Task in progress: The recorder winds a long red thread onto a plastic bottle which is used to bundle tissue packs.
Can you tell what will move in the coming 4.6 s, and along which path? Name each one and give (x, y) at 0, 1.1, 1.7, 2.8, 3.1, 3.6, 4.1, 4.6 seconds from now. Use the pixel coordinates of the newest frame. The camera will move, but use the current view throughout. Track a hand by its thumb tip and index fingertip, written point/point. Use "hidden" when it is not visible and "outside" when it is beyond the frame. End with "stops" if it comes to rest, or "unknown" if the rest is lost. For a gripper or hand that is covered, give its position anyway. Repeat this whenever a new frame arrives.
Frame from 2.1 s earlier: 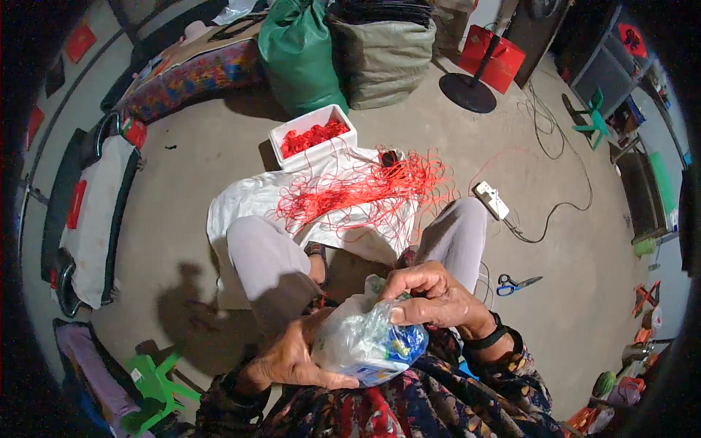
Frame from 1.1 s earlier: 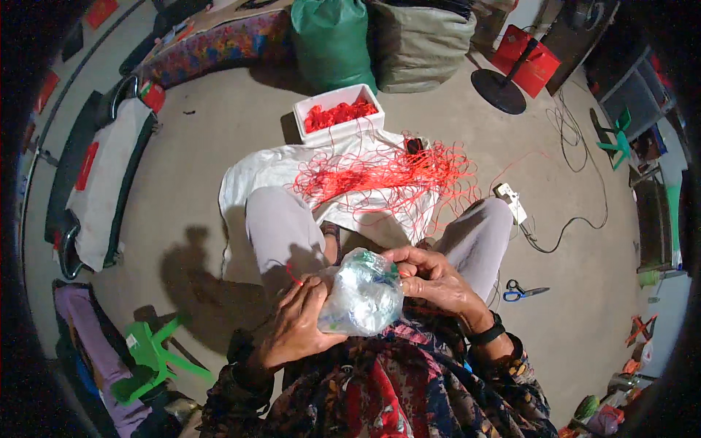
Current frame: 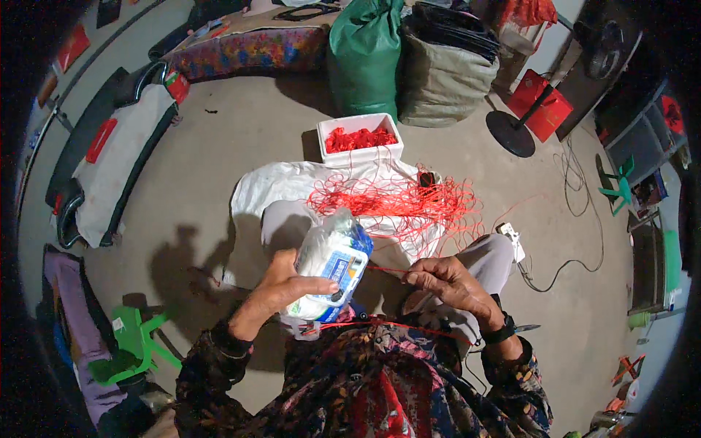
blue and white tissue pack in clear plastic bag: (329, 268) (363, 290) (349, 280) (401, 300) (335, 252) (357, 260) (376, 293) (381, 294)
long red thread: (389, 270) (375, 325) (376, 315) (382, 290) (340, 247) (356, 263) (370, 295) (366, 297)
left hand: (335, 287)/(336, 266) (354, 322)/(339, 295) (355, 301)/(352, 279) (354, 332)/(362, 286) (324, 288)/(332, 249) (342, 306)/(355, 250) (348, 333)/(369, 275) (344, 341)/(362, 285)
right hand: (416, 278)/(411, 282) (389, 338)/(380, 335) (402, 321)/(394, 316) (396, 254)/(387, 250) (387, 287)/(376, 287) (390, 271)/(379, 268) (387, 257)/(379, 256) (385, 251)/(379, 248)

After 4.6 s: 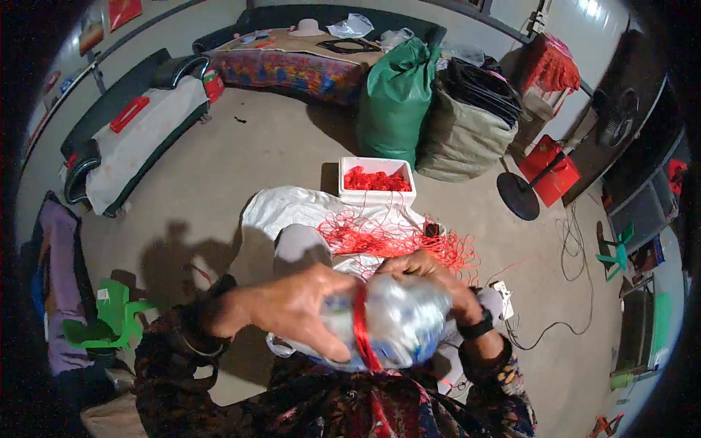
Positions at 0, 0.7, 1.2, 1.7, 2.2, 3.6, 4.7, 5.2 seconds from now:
blue and white tissue pack in clear plastic bag: (381, 322) (360, 299) (377, 302) (382, 333) (346, 311) (371, 321) (340, 323) (339, 333)
long red thread: (361, 326) (356, 302) (370, 306) (373, 333) (363, 304) (382, 320) (343, 319) (343, 331)
left hand: (343, 358)/(365, 313) (340, 326)/(357, 288) (354, 333)/(375, 288) (346, 351)/(366, 316) (342, 325)/(348, 293) (358, 341)/(364, 308) (335, 332)/(345, 319) (330, 354)/(332, 342)
right hand: (387, 288)/(381, 284) (384, 298)/(375, 292) (396, 281)/(387, 275) (386, 286)/(380, 285) (388, 295)/(382, 292) (393, 288)/(388, 293) (381, 344)/(385, 350) (380, 360)/(377, 362)

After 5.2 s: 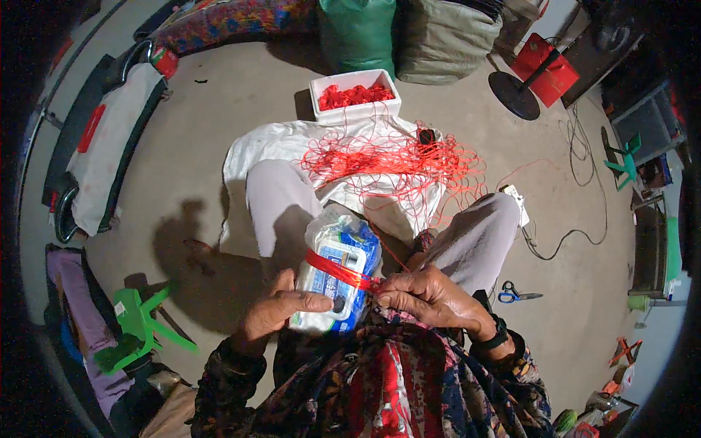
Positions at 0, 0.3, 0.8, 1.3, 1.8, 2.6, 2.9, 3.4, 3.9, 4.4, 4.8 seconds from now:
blue and white tissue pack in clear plastic bag: (335, 274) (346, 274) (340, 245) (401, 283) (346, 222) (336, 219) (370, 273) (378, 303) (315, 187) (318, 162) (396, 223)
long red thread: (338, 272) (346, 279) (343, 246) (391, 288) (358, 217) (344, 214) (380, 271) (384, 303) (329, 179) (333, 153) (393, 229)
left hand: (327, 304)/(331, 285) (342, 315)/(345, 287) (341, 288)/(332, 239) (355, 314)/(358, 269) (333, 277)/(338, 193) (330, 265)/(331, 208) (350, 310)/(356, 255) (344, 345)/(369, 286) (304, 228)/(313, 177) (302, 212)/(317, 159) (335, 275)/(370, 187)
right hand: (388, 302)/(386, 304) (399, 313)/(394, 312) (421, 327)/(407, 312) (381, 231)/(376, 229) (385, 273)/(372, 268) (404, 286)/(394, 281) (388, 215)/(383, 219) (386, 210)/(386, 219) (408, 276)/(402, 266) (393, 246)/(386, 241) (411, 196)/(395, 189)

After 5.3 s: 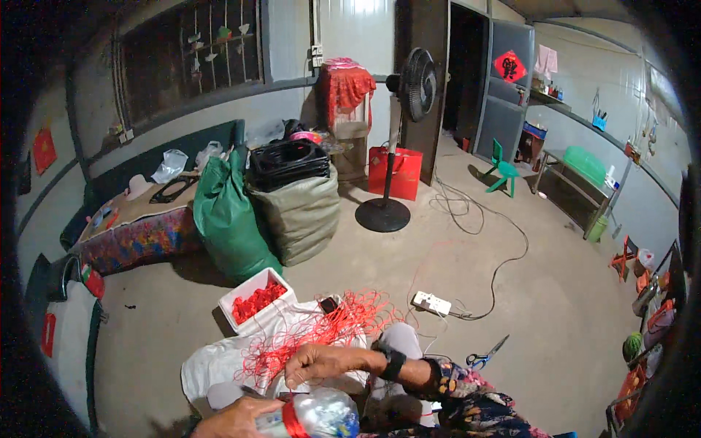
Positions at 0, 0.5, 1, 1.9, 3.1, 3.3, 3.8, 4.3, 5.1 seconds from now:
blue and white tissue pack in clear plastic bag: (312, 416) (302, 406) (303, 405) (256, 363) (311, 397) (262, 353) (269, 364) (265, 370) (299, 399)
long red thread: (294, 419) (298, 408) (304, 404) (262, 357) (302, 395) (266, 354) (273, 365) (268, 375) (298, 397)
left hand: outside/(285, 407) (281, 431)/(283, 398) (286, 427)/(288, 393) (258, 387)/(254, 364) (288, 416)/(288, 388) (253, 384)/(256, 351) (258, 391)/(264, 353) (254, 399)/(259, 360) (286, 421)/(292, 390)
right hand: (294, 386)/(299, 391) (297, 377)/(293, 378) (298, 369)/(295, 370) (308, 391)/(307, 392) (301, 368)/(297, 369) (309, 379)/(305, 378) (304, 374)/(302, 378) (301, 375)/(295, 375) (277, 353)/(275, 353)

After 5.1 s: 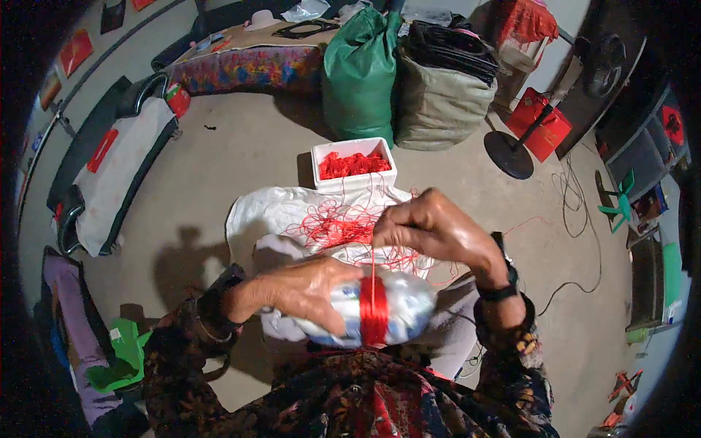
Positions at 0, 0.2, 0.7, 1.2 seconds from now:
blue and white tissue pack in clear plastic bag: (370, 311) (357, 263) (354, 267) (346, 249)
long red thread: (373, 311) (356, 265) (351, 267) (345, 250)
left hand: (341, 334)/(366, 293) (326, 295)/(358, 241) (322, 296)/(352, 244) (317, 279)/(344, 235)
right hand: (385, 246)/(379, 243) (381, 275)/(374, 274) (384, 265)/(377, 268) (377, 269)/(367, 262)

